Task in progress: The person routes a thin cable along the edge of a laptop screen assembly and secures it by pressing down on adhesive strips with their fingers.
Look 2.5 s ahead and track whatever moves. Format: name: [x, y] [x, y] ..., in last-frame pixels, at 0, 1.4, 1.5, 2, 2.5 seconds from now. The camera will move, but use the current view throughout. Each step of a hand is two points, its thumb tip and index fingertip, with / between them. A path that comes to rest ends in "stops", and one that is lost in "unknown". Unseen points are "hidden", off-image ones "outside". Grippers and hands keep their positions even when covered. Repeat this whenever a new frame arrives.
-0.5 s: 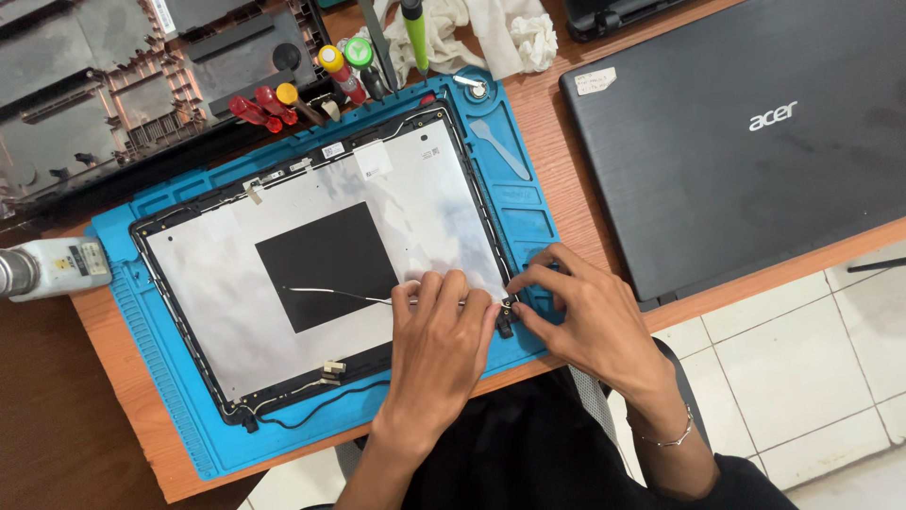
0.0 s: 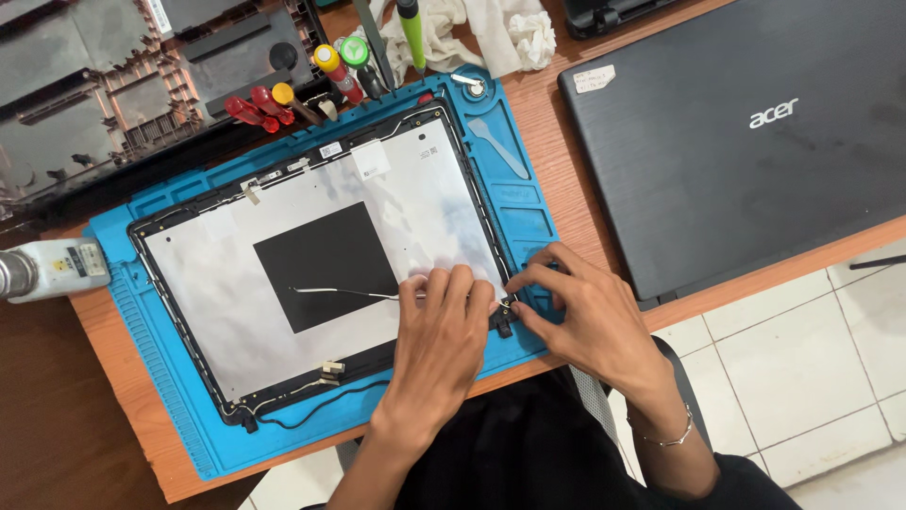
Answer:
thin black and white antenna cable: [385, 296] [392, 271] [396, 267] [406, 248] [387, 270]
left hand: [494, 299]/[481, 302] [495, 310]/[481, 312] [492, 309]/[481, 312] [488, 314]/[483, 303] [467, 316]/[489, 299]

